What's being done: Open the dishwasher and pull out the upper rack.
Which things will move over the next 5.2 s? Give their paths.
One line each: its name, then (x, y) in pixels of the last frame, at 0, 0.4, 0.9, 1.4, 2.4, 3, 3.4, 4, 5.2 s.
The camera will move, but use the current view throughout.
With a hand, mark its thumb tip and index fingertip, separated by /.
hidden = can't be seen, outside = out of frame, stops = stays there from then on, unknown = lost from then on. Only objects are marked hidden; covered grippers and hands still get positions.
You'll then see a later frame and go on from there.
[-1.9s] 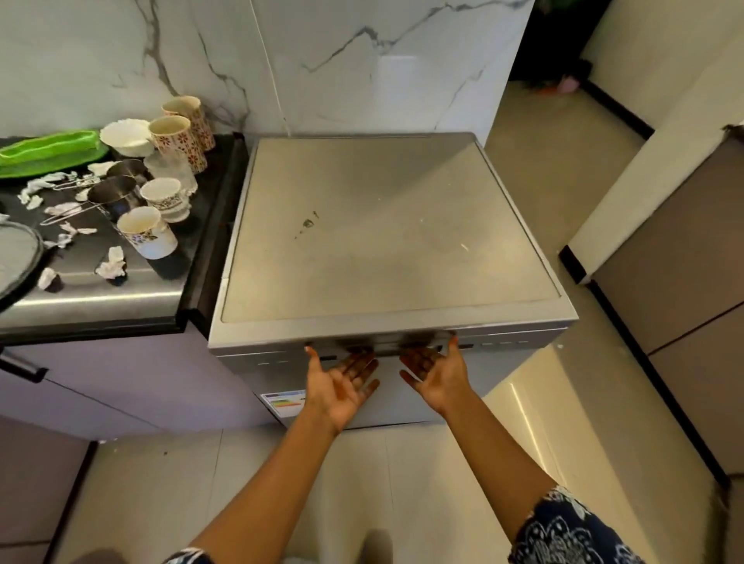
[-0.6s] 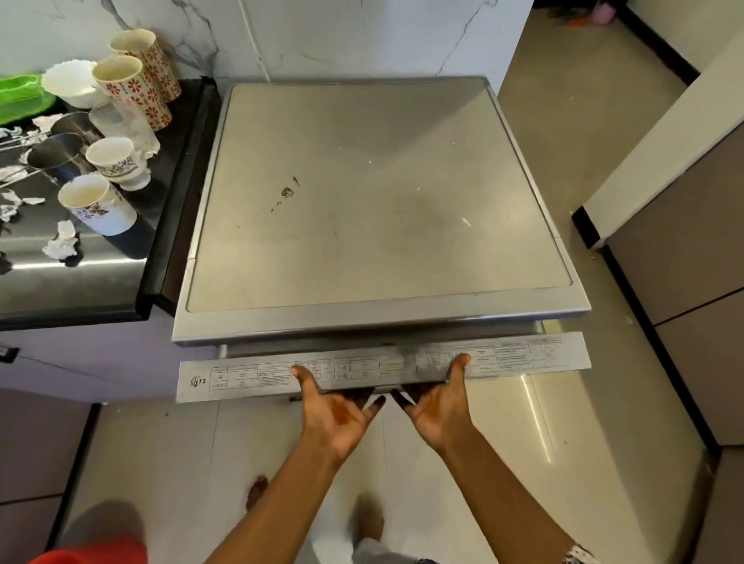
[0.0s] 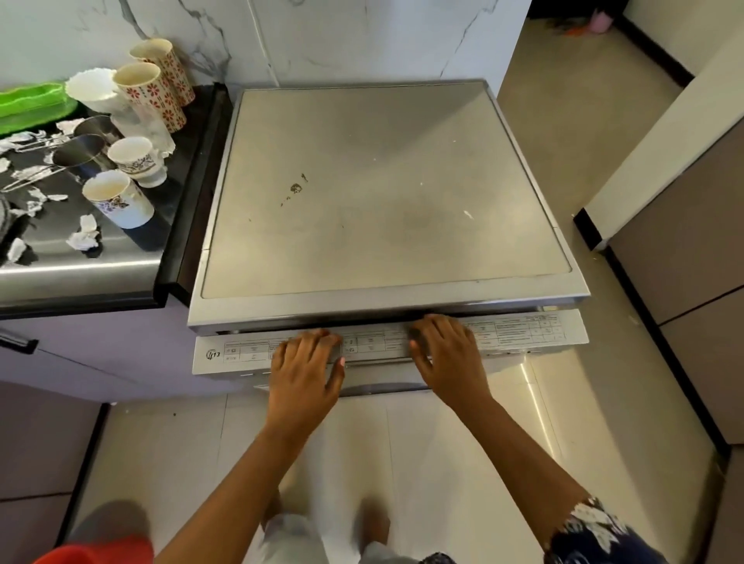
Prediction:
stainless steel dishwasher door: (386, 356) (388, 368) (392, 445) (388, 501) (382, 476) (387, 488) stops
grey wire upper dishwasher rack: hidden hidden (376, 312) (376, 312) (376, 312) (376, 312) (376, 312) (380, 306) (382, 368)
left hand: (340, 362)/(333, 340) (349, 392)/(333, 357) (367, 525)/(352, 442) outside outside (372, 557)/(368, 520) (369, 383)/(357, 350) (365, 354)/(346, 328) (359, 453)/(349, 431)
right hand: (414, 341)/(417, 331) (407, 370)/(416, 350) (404, 514)/(413, 437) outside outside (411, 552)/(411, 519) (410, 378)/(414, 344) (404, 344)/(405, 323) (428, 449)/(430, 431)

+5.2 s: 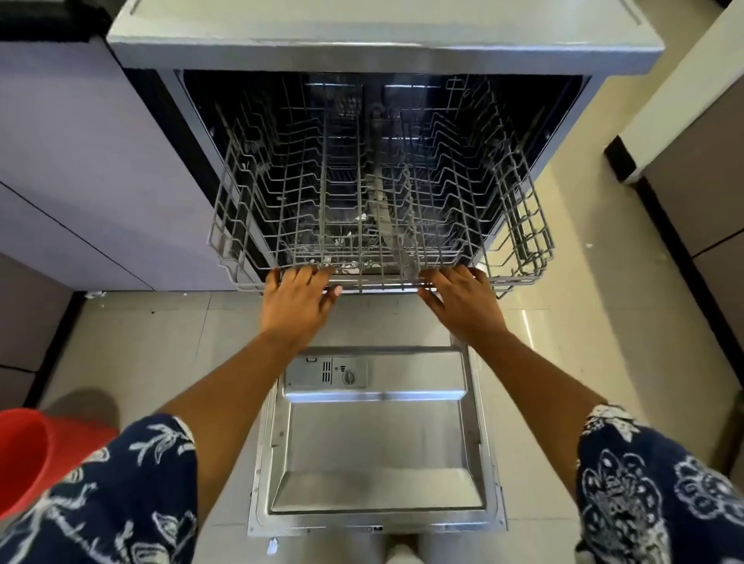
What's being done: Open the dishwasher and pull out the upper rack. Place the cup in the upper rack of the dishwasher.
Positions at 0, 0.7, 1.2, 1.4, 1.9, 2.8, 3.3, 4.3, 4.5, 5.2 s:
grey wire upper dishwasher rack: (374, 195) (380, 223) (383, 228) (384, 240) (391, 242) (375, 228) stops
left hand: (338, 287)/(330, 271) (334, 332)/(320, 336) (327, 344)/(322, 342) (328, 361)/(321, 360) (339, 396)/(328, 355) outside outside outside outside outside
right hand: (423, 288)/(427, 277) (439, 326)/(449, 330) (434, 337)/(443, 347) (437, 355)/(445, 359) (442, 384)/(444, 345) outside outside outside outside outside

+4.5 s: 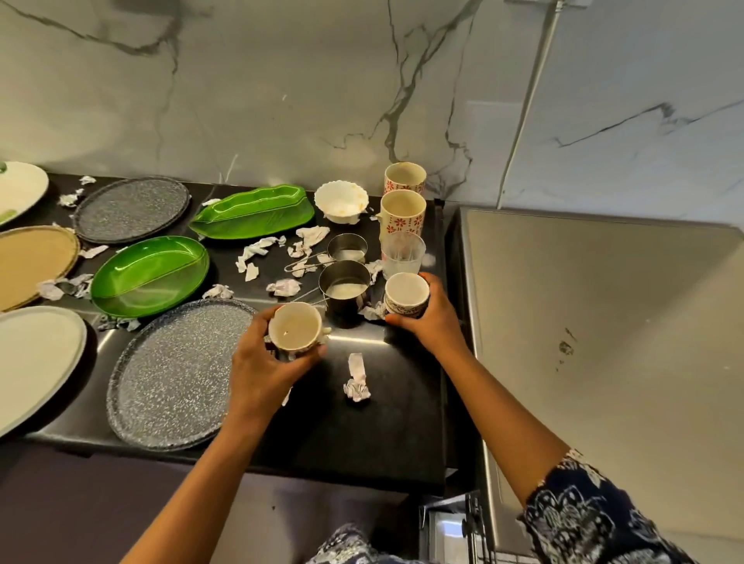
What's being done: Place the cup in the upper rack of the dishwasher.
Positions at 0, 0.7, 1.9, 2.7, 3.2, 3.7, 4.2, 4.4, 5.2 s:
white floral teacup: (295, 329) (318, 519) outside outside outside outside outside stops
small white teacup with dark patterned band: (406, 295) (482, 536) outside outside outside outside outside outside outside
left hand: (328, 353)/(291, 311) outside/(323, 508) outside outside outside outside outside stops
right hand: (384, 318)/(418, 275) (429, 563)/(510, 509) outside outside outside outside outside outside outside

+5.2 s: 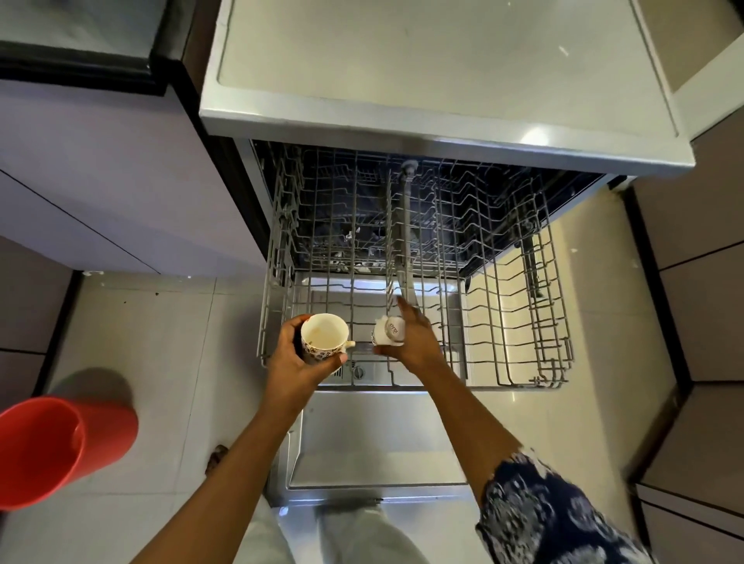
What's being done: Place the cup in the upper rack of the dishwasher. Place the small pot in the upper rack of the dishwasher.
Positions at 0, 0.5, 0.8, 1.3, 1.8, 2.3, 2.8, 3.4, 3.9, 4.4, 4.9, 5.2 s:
white floral teacup: (324, 336) (370, 342) (384, 327) (413, 286) (396, 288) (389, 292) (396, 295) stops
left hand: (345, 360)/(314, 319) (389, 376)/(366, 316) (395, 351)/(374, 289) (302, 286)/(269, 248) (308, 301)/(270, 258) (309, 304)/(266, 259) (287, 300)/(262, 259) outside outside outside outside outside
right hand: (375, 348)/(400, 298) (388, 340)/(370, 341) (407, 320)/(377, 325) (403, 283)/(430, 269) (385, 297)/(401, 264) (377, 311)/(387, 271) (406, 299)/(419, 279) (55, 35)/(84, 20) outside outside outside outside

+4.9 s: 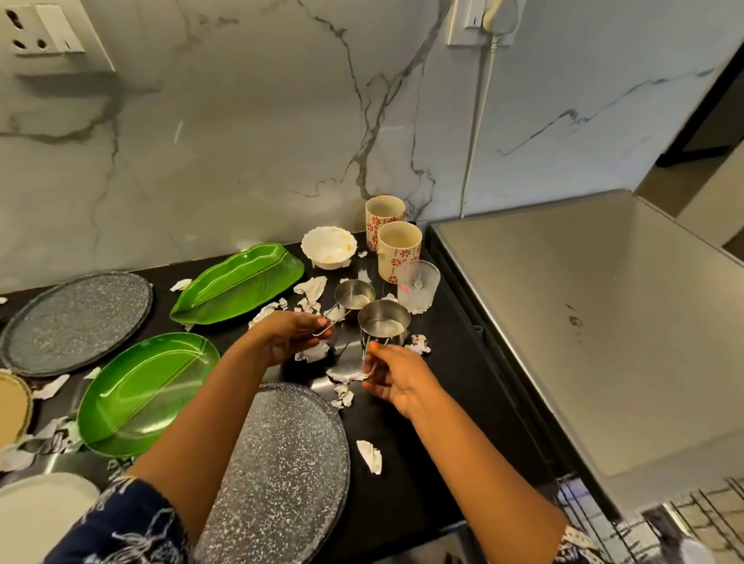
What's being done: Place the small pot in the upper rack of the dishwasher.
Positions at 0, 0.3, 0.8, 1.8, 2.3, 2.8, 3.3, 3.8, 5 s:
larger steel pot with wire handle: (384, 322) (393, 324) (569, 447) outside outside outside outside outside outside
smaller steel pot with wire handle: (355, 295) (346, 294) (500, 443) outside outside outside outside outside outside
left hand: (321, 326)/(326, 324) (319, 339)/(325, 333) outside/(519, 553) outside outside outside outside outside outside
right hand: (364, 345)/(366, 350) (390, 366)/(388, 357) outside/(638, 562) outside outside outside outside outside outside

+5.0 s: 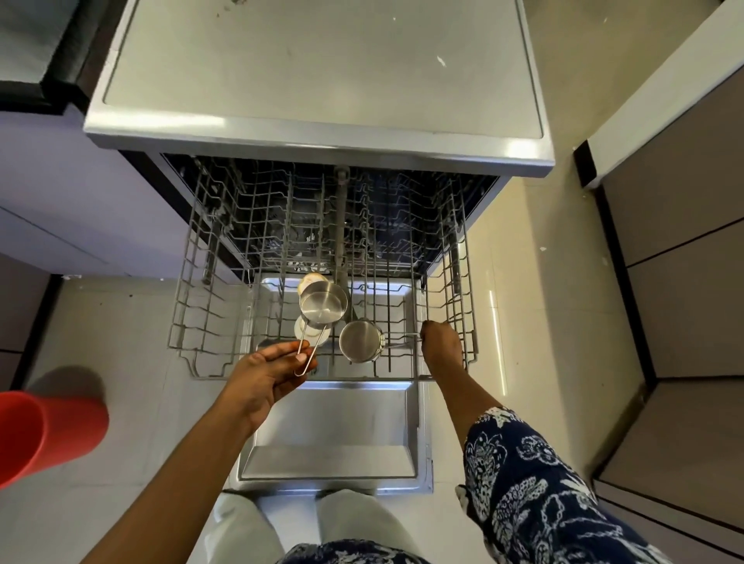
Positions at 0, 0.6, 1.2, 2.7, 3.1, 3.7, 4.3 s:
smaller steel pot with wire handle: (322, 302) (342, 301) (398, 296) (361, 291) (354, 292) (351, 291) (372, 295)
left hand: (304, 357)/(308, 343) (325, 355)/(329, 341) (336, 349)/(345, 338) (300, 373)/(274, 339) stops
right hand: (430, 343)/(429, 335) (404, 336)/(406, 315) (414, 302)/(389, 289) (362, 310)/(359, 274) (356, 307)/(356, 267) (415, 300)/(402, 299) (428, 319)/(426, 310)

